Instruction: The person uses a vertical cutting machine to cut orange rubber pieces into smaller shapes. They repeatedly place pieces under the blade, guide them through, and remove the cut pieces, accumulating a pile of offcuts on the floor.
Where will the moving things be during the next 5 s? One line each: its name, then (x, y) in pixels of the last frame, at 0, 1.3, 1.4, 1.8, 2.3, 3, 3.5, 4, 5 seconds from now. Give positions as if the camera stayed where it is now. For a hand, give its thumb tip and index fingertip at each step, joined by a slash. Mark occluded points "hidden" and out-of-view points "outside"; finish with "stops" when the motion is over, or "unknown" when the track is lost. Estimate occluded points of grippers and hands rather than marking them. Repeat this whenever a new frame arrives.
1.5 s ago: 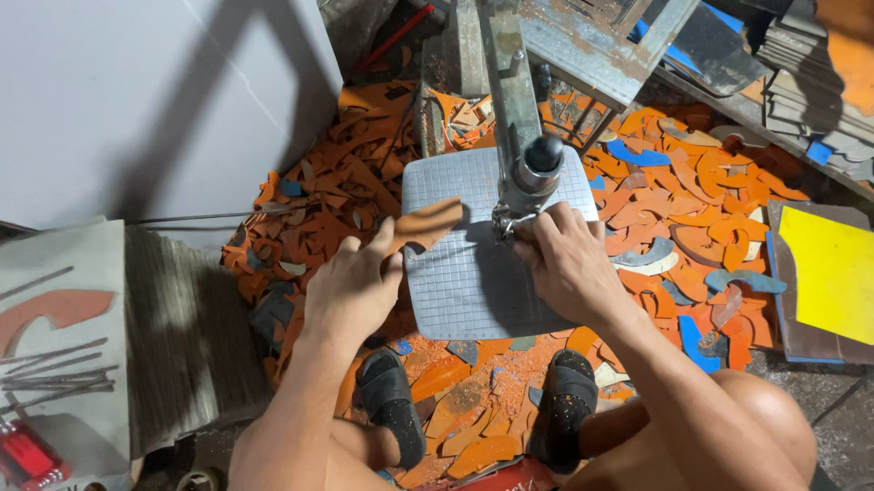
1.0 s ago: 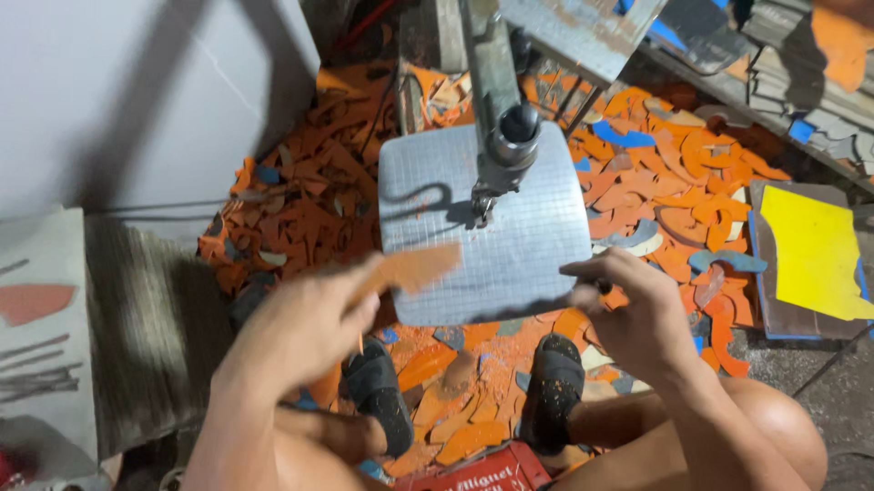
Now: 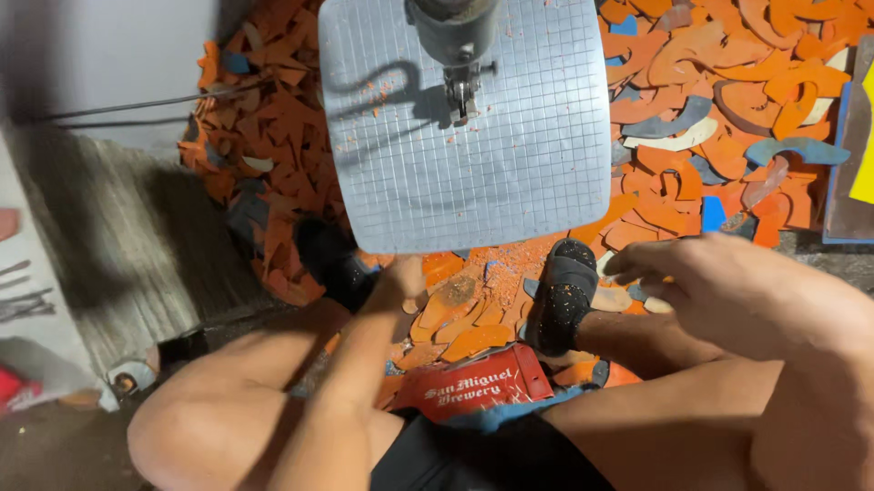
wide orange rubber piece: hidden (484, 168) (487, 167) (496, 137) (494, 129) (492, 126) (495, 122) (488, 119) (481, 128)
left hand: (420, 288)/(413, 278) (459, 273)/(436, 271) (440, 236)/(418, 215) (451, 189)/(441, 156) (453, 182)/(442, 147) (448, 174)/(440, 142) (439, 161)/(436, 128) (430, 132)/(434, 112) (489, 198)/(429, 124)
right hand: (642, 303)/(620, 270) (562, 201)/(540, 172) (558, 189)/(542, 163) (573, 150)/(545, 102) (566, 138)/(543, 98) (564, 131)/(545, 90) (554, 141)/(545, 102) (515, 152)/(535, 124) (567, 182)/(545, 152)

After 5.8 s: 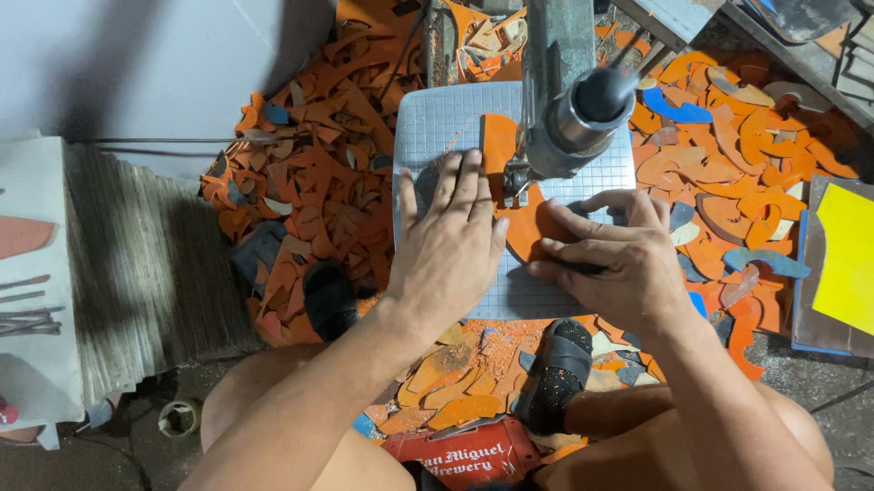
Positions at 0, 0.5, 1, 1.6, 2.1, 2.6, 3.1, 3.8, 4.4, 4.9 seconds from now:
wide orange rubber piece: (516, 202) (513, 208) (514, 211) (517, 209) (517, 203) (516, 188) (513, 164) (514, 151) (497, 130) (716, 185)
left hand: (502, 220)/(476, 174) (488, 195)/(490, 150) (517, 237)/(480, 191) (524, 249)/(487, 199) (516, 243)/(491, 192) (506, 219)/(494, 173) (502, 206)/(496, 170) (497, 190)/(506, 147) (485, 151)/(484, 111) (371, 248)/(364, 248)
right hand: (539, 274)/(552, 242) (496, 257)/(516, 236) (554, 271)/(539, 212) (537, 245)/(541, 198) (531, 238)/(543, 192) (529, 227)/(547, 185) (540, 219)/(546, 178) (543, 209)/(548, 177) (609, 165)/(593, 112) (716, 220)/(747, 218)

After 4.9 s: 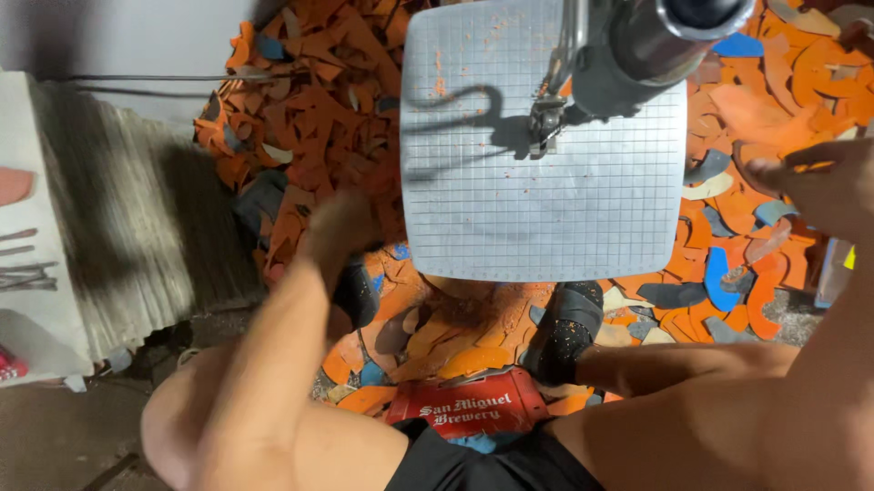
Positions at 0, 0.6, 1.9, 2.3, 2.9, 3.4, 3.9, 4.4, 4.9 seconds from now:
wavy red-orange rubber piece: hidden hidden (511, 193) (507, 168) (513, 163) (527, 157) (539, 153) (540, 146) (511, 158)
left hand: (370, 194)/(362, 193) (441, 283)/(440, 264) (482, 227)/(471, 162) (487, 199)/(482, 145) (489, 189)/(480, 141) (503, 186)/(485, 141) (530, 186)/(499, 144) (521, 189)/(503, 136) (468, 209)/(477, 172)
right hand: (753, 161)/(788, 159) (773, 183)/(794, 168) (587, 235)/(569, 200) (572, 213)/(560, 181) (561, 198)/(563, 169) (589, 169)/(587, 145) (600, 132)/(611, 111) (586, 136)/(602, 118) (550, 180)/(568, 139)

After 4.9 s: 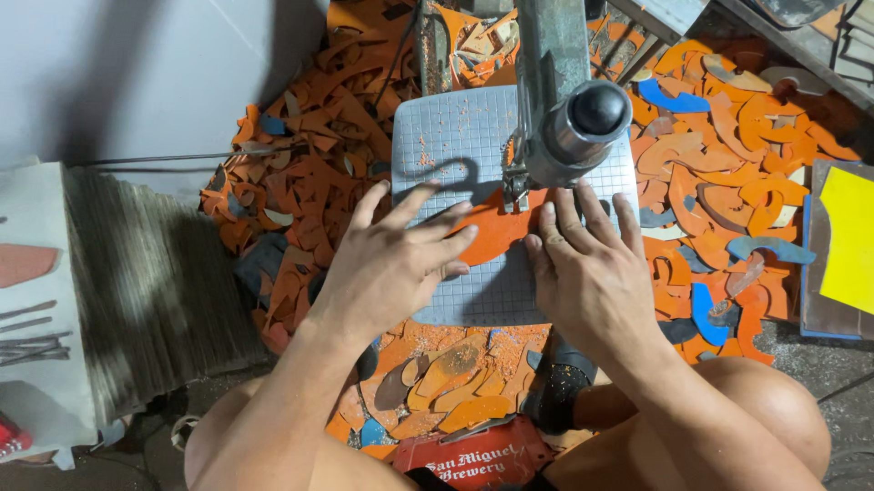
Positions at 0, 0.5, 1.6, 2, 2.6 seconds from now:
wavy red-orange rubber piece: (500, 225) (506, 226) (509, 190) stops
left hand: (465, 271)/(471, 238) (498, 283)/(492, 243) (538, 268)/(518, 230) (484, 260)/(491, 218) (493, 259)/(495, 209)
right hand: (536, 242)/(548, 207) (543, 216)/(546, 189) (551, 197)/(551, 180) (513, 270)/(542, 254) (523, 261)/(547, 240)

